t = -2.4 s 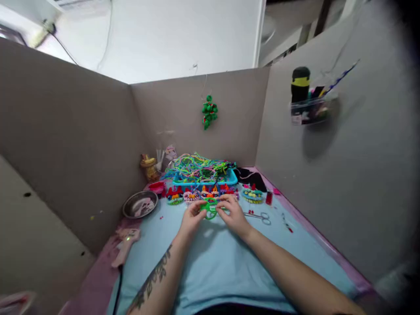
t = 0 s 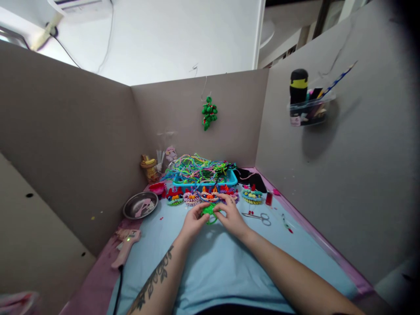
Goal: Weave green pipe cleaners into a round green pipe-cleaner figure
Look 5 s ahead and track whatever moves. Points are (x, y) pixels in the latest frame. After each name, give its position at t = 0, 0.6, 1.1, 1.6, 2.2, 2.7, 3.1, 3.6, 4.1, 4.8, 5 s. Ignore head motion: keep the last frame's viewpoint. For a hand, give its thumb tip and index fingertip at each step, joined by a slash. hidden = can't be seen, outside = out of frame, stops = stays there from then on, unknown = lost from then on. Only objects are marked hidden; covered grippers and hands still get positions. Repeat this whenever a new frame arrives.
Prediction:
right hand: (216, 211)/(214, 213) (216, 211)/(215, 212) (215, 212)/(214, 213) (215, 212)/(213, 212) (215, 211)/(213, 213) (216, 211)/(212, 213) (210, 214)/(211, 213) (214, 213)/(216, 215) (216, 212)/(217, 216) (217, 215)/(219, 218) (217, 217)/(220, 219)

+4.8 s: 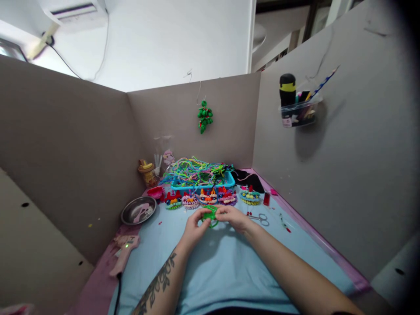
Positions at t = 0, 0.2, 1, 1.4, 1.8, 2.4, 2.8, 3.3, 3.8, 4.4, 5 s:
left hand: (211, 220)/(211, 213) (211, 220)/(212, 214) (208, 217)/(207, 210) (211, 221)/(209, 215) (206, 216)/(203, 212) (207, 214)/(203, 206) (208, 215)/(204, 207) (209, 217)/(205, 208) (211, 218)/(206, 209) (209, 216)/(204, 208) (212, 220)/(207, 207)
right hand: (215, 217)/(217, 220) (215, 219)/(218, 222) (214, 214)/(215, 216) (217, 211)/(215, 213) (212, 214)/(210, 213) (212, 216)/(211, 219) (212, 216)/(210, 219) (211, 213)/(212, 216) (214, 211)/(213, 216) (213, 215)/(213, 220) (213, 210)/(216, 216)

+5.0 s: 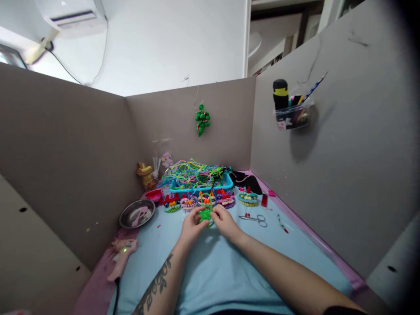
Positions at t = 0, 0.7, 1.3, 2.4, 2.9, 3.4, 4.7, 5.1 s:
green woven pipe-cleaner figure: (205, 214) (206, 213) (207, 212) (207, 214) (204, 211) (204, 214) (200, 208) (199, 209)
left hand: (210, 223)/(205, 209) (207, 218)/(204, 208) (203, 216)/(200, 206) (205, 218)/(203, 207) (202, 216)/(200, 206) (205, 217)/(200, 209) (201, 212)/(194, 205) (200, 212)/(193, 207)
right hand: (211, 213)/(214, 219) (209, 214)/(212, 219) (210, 212)/(213, 215) (222, 204)/(220, 199) (222, 205)/(223, 207) (222, 204)/(223, 202) (217, 211)/(215, 199) (208, 225)/(203, 216)

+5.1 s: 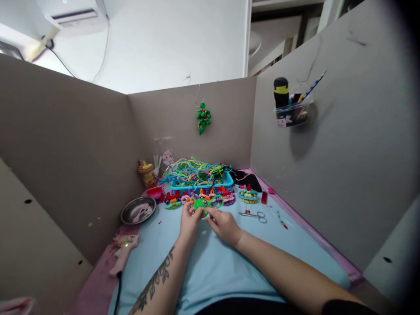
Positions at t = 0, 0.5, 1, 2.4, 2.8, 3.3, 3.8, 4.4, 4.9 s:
left hand: (201, 208)/(194, 203) (200, 207)/(194, 204) (203, 208)/(197, 203) (209, 213)/(204, 206) (209, 213)/(204, 206) (210, 214)/(208, 209) (198, 205)/(192, 200) (202, 208)/(197, 202) (206, 210)/(203, 204)
right hand: (209, 220)/(204, 211) (201, 255)/(199, 259) (215, 207)/(214, 194) (213, 207)/(210, 209) (211, 208)/(210, 214) (210, 211)/(210, 214) (207, 251)/(200, 257) (208, 219)/(204, 221) (212, 204)/(213, 205)

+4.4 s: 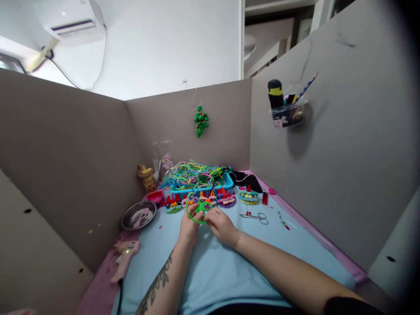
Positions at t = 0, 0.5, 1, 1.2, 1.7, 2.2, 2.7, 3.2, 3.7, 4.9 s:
green woven pipe-cleaner figure: (201, 207) (207, 209) (208, 210) (209, 211) (210, 213) (214, 202) (204, 194) (203, 200) stops
left hand: (202, 212)/(197, 205) (206, 214)/(203, 207) (209, 215)/(206, 210) (210, 217)/(208, 211) (211, 218)/(209, 212) (197, 210)/(196, 205) (203, 198)/(200, 191) (206, 205)/(199, 197) (199, 201)/(196, 197) (205, 206)/(198, 197)
right hand: (209, 222)/(204, 225) (213, 207)/(214, 208) (210, 213)/(214, 217) (210, 214)/(215, 217) (214, 209)/(215, 212) (218, 201)/(224, 206) (207, 195)/(209, 199) (208, 201)/(210, 205) (207, 202)/(207, 205) (208, 206)/(208, 208)

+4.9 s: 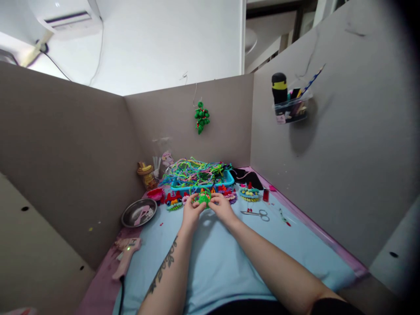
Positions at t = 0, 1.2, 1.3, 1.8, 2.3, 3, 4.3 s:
green woven pipe-cleaner figure: (203, 199) (206, 201) (206, 202) (204, 203) (207, 208) (204, 206) (202, 199)
left hand: (206, 203)/(198, 195) (209, 204)/(201, 197) (209, 205)/(202, 197) (209, 206)/(201, 197) (205, 214)/(207, 198) (204, 211)/(202, 199) (205, 202)/(196, 195)
right hand: (209, 203)/(209, 206) (210, 200)/(214, 206) (210, 201)/(213, 205) (209, 201)/(213, 206) (212, 200)/(213, 200) (224, 187)/(222, 185) unknown

